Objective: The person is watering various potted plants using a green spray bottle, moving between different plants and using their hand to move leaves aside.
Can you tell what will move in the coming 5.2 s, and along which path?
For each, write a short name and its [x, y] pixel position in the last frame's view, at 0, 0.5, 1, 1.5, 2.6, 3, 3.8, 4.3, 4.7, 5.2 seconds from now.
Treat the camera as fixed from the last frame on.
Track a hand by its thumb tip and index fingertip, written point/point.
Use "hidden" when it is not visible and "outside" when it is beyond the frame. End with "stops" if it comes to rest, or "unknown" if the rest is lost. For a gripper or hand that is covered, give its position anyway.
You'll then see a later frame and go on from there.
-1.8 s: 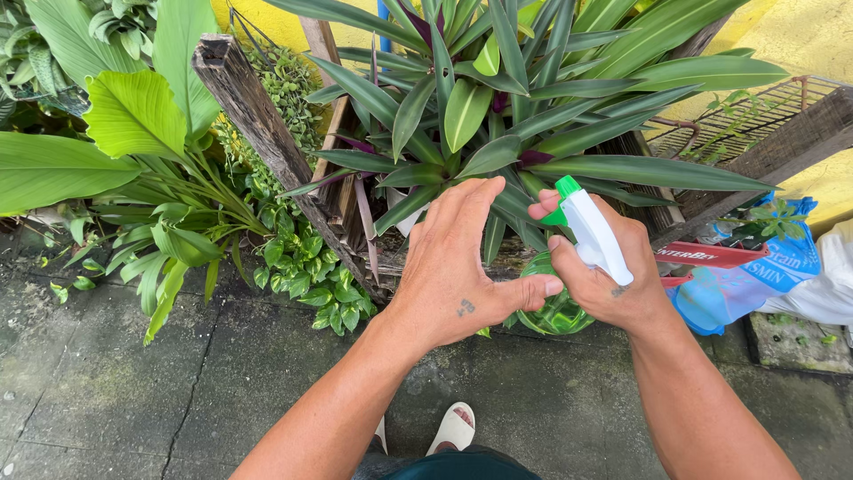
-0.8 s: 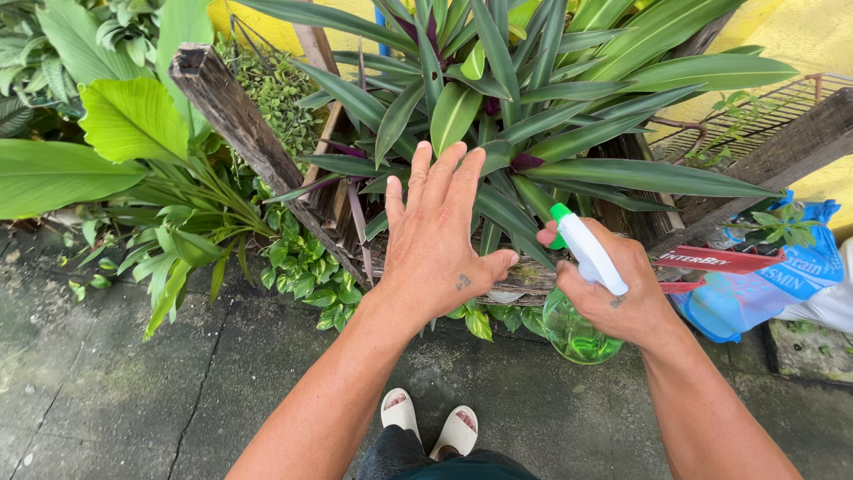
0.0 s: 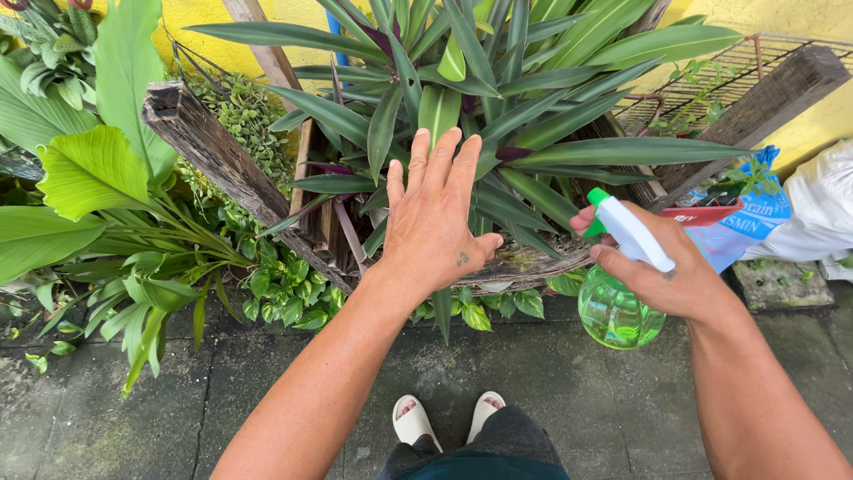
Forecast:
left hand: [494, 246]/[470, 137] [515, 242]/[492, 143] [518, 243]/[492, 147] [517, 243]/[491, 145] [512, 228]/[489, 144] [503, 225]/[475, 141] [519, 220]/[509, 135] [587, 225]/[593, 135] [610, 215]/[618, 125] [609, 235]/[612, 151]
right hand: [600, 256]/[584, 223] [592, 250]/[580, 223] [594, 251]/[577, 220] [585, 261]/[567, 224] [566, 243]/[552, 215] [574, 236]/[562, 210] [596, 239]/[585, 210] [622, 236]/[617, 204] [651, 226]/[647, 199] [662, 227]/[656, 204]

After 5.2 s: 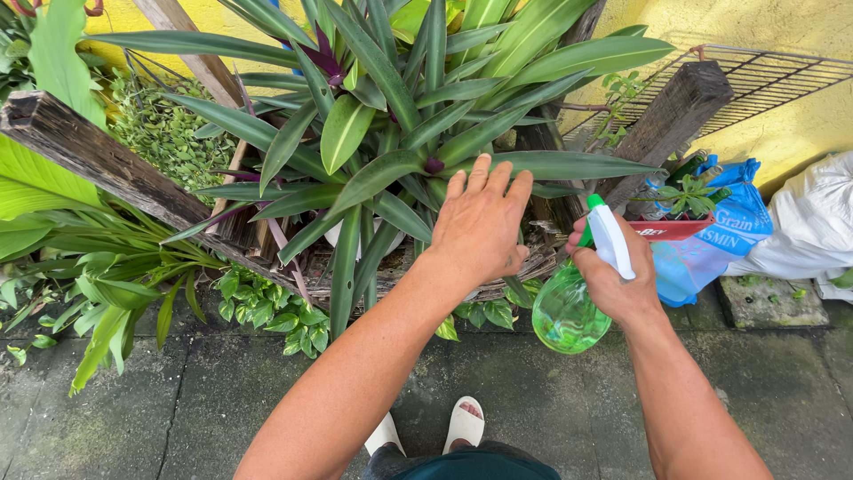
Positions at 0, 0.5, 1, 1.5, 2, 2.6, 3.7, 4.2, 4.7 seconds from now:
left hand: [517, 258]/[520, 173] [484, 269]/[469, 193] [433, 279]/[410, 205] [355, 292]/[342, 215] [330, 293]/[308, 207] [340, 270]/[315, 182] [376, 265]/[356, 173] [392, 267]/[373, 175] [382, 278]/[372, 192]
right hand: [579, 251]/[577, 227] [549, 269]/[539, 244] [488, 298]/[478, 272] [394, 341]/[388, 302] [383, 332]/[377, 298] [388, 301]/[387, 273] [409, 304]/[405, 272] [429, 297]/[427, 271] [420, 314]/[412, 281]

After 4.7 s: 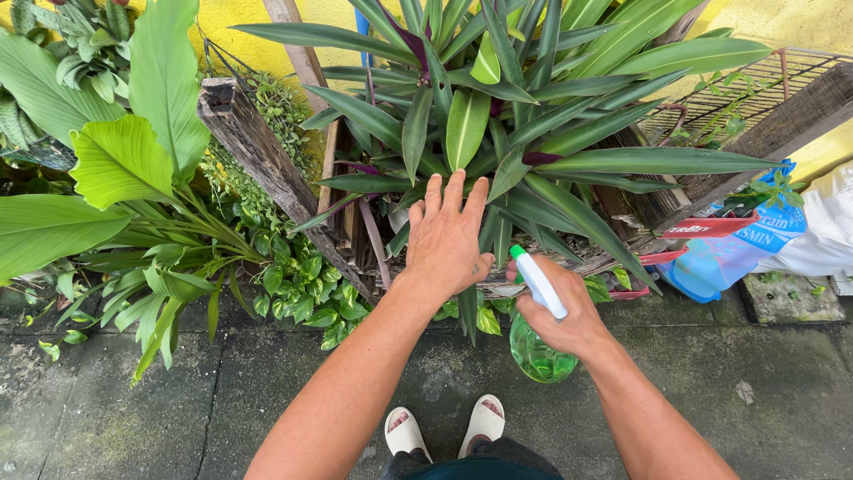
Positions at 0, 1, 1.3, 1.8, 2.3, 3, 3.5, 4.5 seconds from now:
left hand: [485, 265]/[478, 179] [467, 269]/[458, 191] [461, 291]/[447, 232] [458, 305]/[435, 250] [457, 302]/[427, 241] [459, 270]/[437, 212] [484, 263]/[466, 204] [538, 295]/[531, 243]
right hand: [526, 301]/[515, 268] [538, 323]/[529, 302] [521, 321]/[508, 288] [494, 300]/[483, 276] [486, 301]/[474, 275] [494, 286]/[484, 252] [510, 308]/[502, 287] [562, 327]/[559, 302]

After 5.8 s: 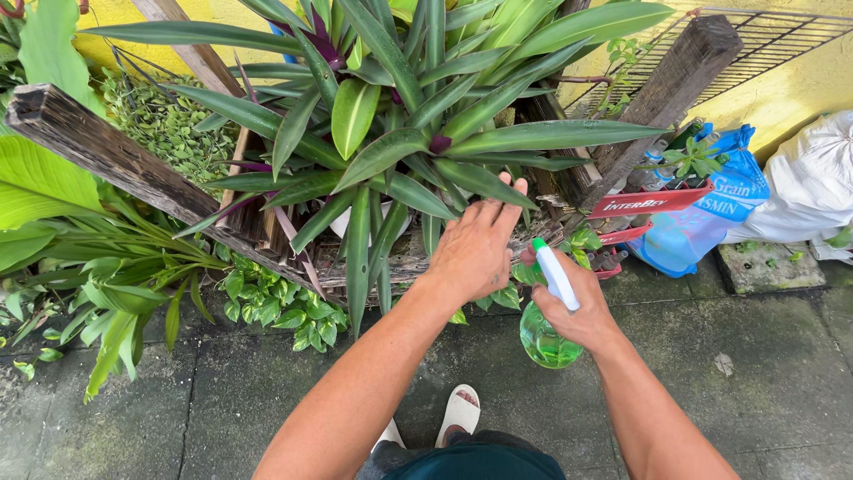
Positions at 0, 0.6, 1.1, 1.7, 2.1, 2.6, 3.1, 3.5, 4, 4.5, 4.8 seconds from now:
left hand: [497, 256]/[516, 178] [478, 234]/[466, 159] [448, 246]/[427, 173] [430, 242]/[411, 169] [428, 243]/[409, 170] [426, 245]/[407, 170] [438, 248]/[422, 172] [477, 255]/[469, 177] [511, 260]/[510, 188] [516, 269]/[516, 201] [502, 278]/[499, 235]
right hand: [539, 290]/[530, 253] [546, 272]/[537, 244] [512, 269]/[506, 244] [496, 262]/[490, 233] [490, 262]/[484, 229] [494, 257]/[492, 231] [505, 263]/[502, 239] [525, 265]/[523, 243] [559, 264]/[558, 239] [561, 259]/[559, 224] [560, 250]/[556, 223]

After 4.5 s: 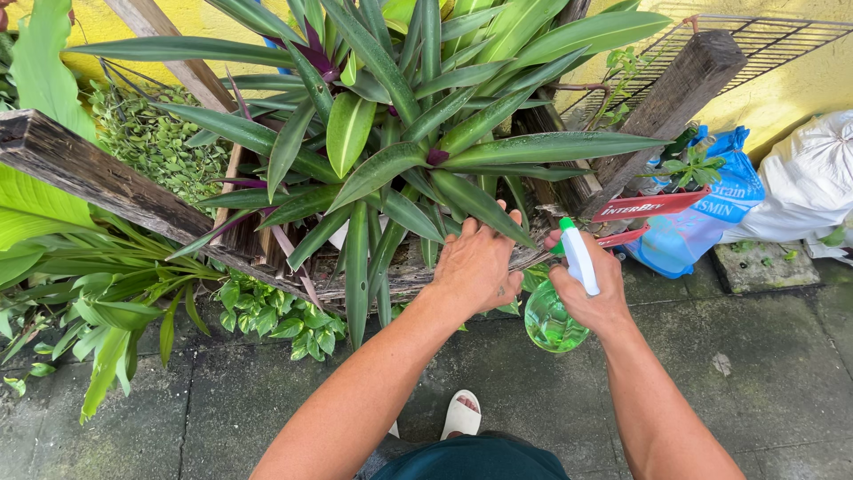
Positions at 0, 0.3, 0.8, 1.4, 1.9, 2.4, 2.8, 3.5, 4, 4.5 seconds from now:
left hand: [512, 281]/[511, 211] [498, 289]/[494, 245] [479, 283]/[479, 228] [456, 279]/[454, 231] [412, 273]/[404, 223] [363, 283]/[352, 227] [340, 281]/[328, 228] [360, 275]/[336, 220] [339, 271]/[323, 222] [291, 276]/[282, 222]
right hand: [557, 268]/[554, 234] [556, 260]/[551, 233] [532, 260]/[530, 226] [503, 269]/[497, 229] [449, 284]/[439, 252] [399, 292]/[390, 259] [388, 292]/[382, 264] [402, 290]/[389, 255] [384, 293]/[376, 265] [329, 298]/[328, 268]

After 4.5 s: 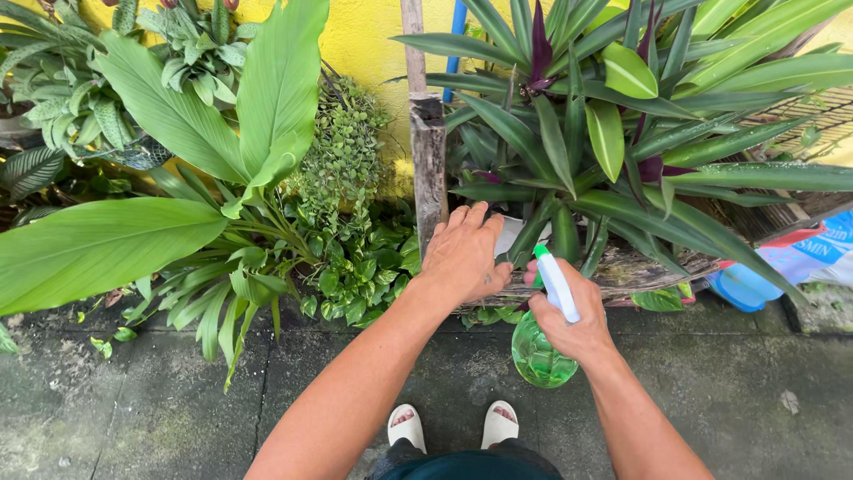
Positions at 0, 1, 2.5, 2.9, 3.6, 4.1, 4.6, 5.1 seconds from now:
left hand: [504, 271]/[495, 218] [517, 284]/[509, 219] [539, 284]/[539, 215] [538, 280]/[531, 211] [514, 274]/[498, 205] [407, 263]/[416, 201] [312, 240]/[297, 176] [284, 220]/[255, 155]
right hand: [538, 296]/[533, 267] [531, 321]/[529, 292] [577, 306]/[576, 277] [571, 304]/[569, 281] [543, 301]/[535, 267] [440, 299]/[431, 262] [356, 279]/[353, 254] [340, 259]/[333, 235]

